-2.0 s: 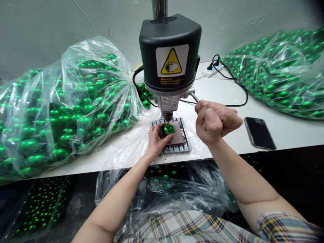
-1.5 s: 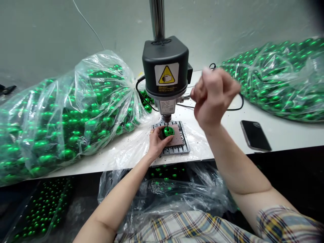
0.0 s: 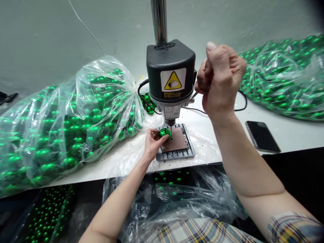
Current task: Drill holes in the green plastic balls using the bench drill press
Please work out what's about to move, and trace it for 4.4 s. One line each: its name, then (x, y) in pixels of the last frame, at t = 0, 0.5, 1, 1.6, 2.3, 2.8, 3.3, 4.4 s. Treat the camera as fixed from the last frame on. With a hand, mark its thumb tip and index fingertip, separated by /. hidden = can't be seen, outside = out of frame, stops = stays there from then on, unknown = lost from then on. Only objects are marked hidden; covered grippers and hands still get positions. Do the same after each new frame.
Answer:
drill press feed lever: (194, 95) (196, 95) (196, 96) (196, 103) (197, 96) (194, 93) (194, 91) (196, 94)
green plastic ball: (165, 134) (170, 134) (172, 136) (173, 136) (172, 138) hidden hidden hidden
left hand: (169, 135)/(158, 133) (173, 137)/(167, 129) (176, 141)/(170, 131) (176, 141)/(170, 132) (175, 142)/(168, 134) (151, 125)/(154, 125) unknown
right hand: (220, 28)/(217, 75) (225, 25)/(216, 72) (225, 31)/(217, 76) (210, 106)/(216, 125) (215, 52)/(212, 91) (203, 37)/(211, 74) (204, 37)/(211, 75) (223, 19)/(215, 70)

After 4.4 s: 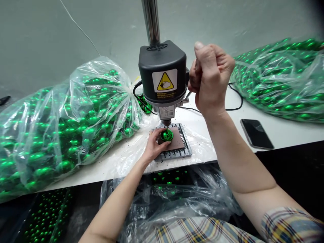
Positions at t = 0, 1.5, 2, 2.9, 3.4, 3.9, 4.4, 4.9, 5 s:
drill press feed lever: (189, 95) (188, 103) (189, 107) (187, 92) (188, 92) (187, 93) (189, 94) stops
green plastic ball: hidden hidden hidden hidden hidden (149, 135) (154, 135) (164, 134) (164, 134)
left hand: (170, 141)/(167, 130) (173, 142)/(168, 129) (173, 142)/(168, 129) (144, 120)/(149, 119) unknown
right hand: (209, 22)/(206, 71) (203, 94)/(208, 119) (196, 122)/(205, 134) (192, 43)/(201, 71) (192, 44)/(200, 71) (191, 37)/(201, 72) (201, 23)/(201, 70) (207, 16)/(203, 68) (205, 15)/(203, 68)

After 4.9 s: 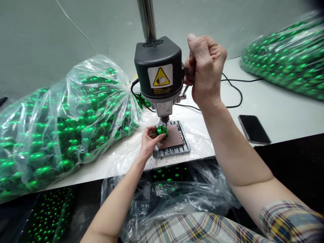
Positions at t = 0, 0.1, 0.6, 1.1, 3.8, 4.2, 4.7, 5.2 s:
green plastic ball: hidden hidden hidden hidden hidden (148, 129) (165, 133) (167, 133)
left hand: (165, 134)/(156, 129) (166, 134)/(158, 128) (169, 138)/(163, 129) (172, 136)/(165, 128) unknown
right hand: (199, 9)/(198, 63) (197, 9)/(198, 63) (189, 17)/(199, 62) (195, 15)/(200, 64) (185, 37)/(195, 66) (191, 17)/(196, 64) (191, 12)/(199, 64) (194, 13)/(199, 64)

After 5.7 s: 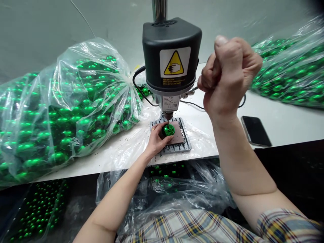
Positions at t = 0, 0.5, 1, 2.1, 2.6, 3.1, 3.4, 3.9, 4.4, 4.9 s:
drill press feed lever: (195, 88) (193, 92) (194, 99) (195, 75) (196, 67) (198, 66) (195, 77) (197, 83) stops
green plastic ball: hidden hidden hidden hidden hidden hidden (135, 118) (151, 133) (157, 132) (155, 127)
left hand: (173, 136)/(168, 123) (173, 136)/(168, 123) (173, 136)/(168, 123) (144, 109)/(143, 106) unknown
right hand: (219, 34)/(225, 75) (220, 56)/(222, 94) (207, 109)/(211, 125) (203, 29)/(213, 56) (203, 20)/(210, 58) (202, 23)/(208, 59) (204, 22)/(210, 59) outside/(214, 54) outside/(213, 54) outside/(215, 52)

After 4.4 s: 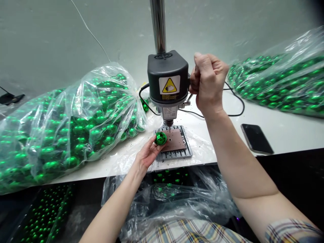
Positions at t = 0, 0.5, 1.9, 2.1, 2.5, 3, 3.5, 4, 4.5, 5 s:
drill press feed lever: (190, 97) (190, 97) (189, 100) (189, 102) (190, 106) (191, 109) (189, 97) (187, 95) (188, 93) (188, 97)
green plastic ball: (160, 138) (158, 133) (171, 137) (171, 137) (171, 136) (171, 136) (164, 156) hidden hidden hidden
left hand: (157, 136)/(157, 135) (159, 132)/(153, 128) (176, 140)/(169, 131) (176, 140)/(170, 132) (176, 140)/(170, 132) (176, 140)/(169, 132) (171, 163)/(166, 152) unknown
right hand: (201, 39)/(200, 76) (207, 34)/(202, 75) (203, 53)/(207, 86) (200, 67)/(206, 94) (201, 101)/(210, 119) (197, 120)/(205, 132) (198, 57)/(203, 80) (196, 61)/(200, 84) (195, 58)/(201, 83) (196, 53)/(202, 82)

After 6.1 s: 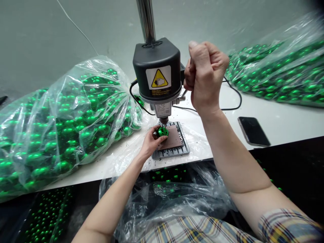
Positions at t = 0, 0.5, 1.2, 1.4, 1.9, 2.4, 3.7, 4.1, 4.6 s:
drill press feed lever: (185, 93) (184, 93) (182, 96) (183, 100) (185, 103) (184, 92) (181, 89) (182, 90) (183, 92)
green plastic ball: hidden hidden hidden hidden hidden hidden (142, 102) (132, 121) (156, 134)
left hand: (168, 136)/(162, 127) (171, 140)/(166, 128) (171, 139)/(166, 128) (171, 138)/(166, 127) (171, 139)/(166, 127) (169, 142)/(163, 132) (147, 104)/(143, 98) (127, 117)/(131, 117) (159, 137)/(150, 130)
right hand: (197, 21)/(202, 69) (199, 20)/(201, 70) (195, 50)/(201, 84) (196, 83)/(204, 106) (193, 114)/(202, 128) (187, 38)/(197, 67) (186, 46)/(193, 71) (185, 44)/(193, 71) (190, 24)/(195, 68)

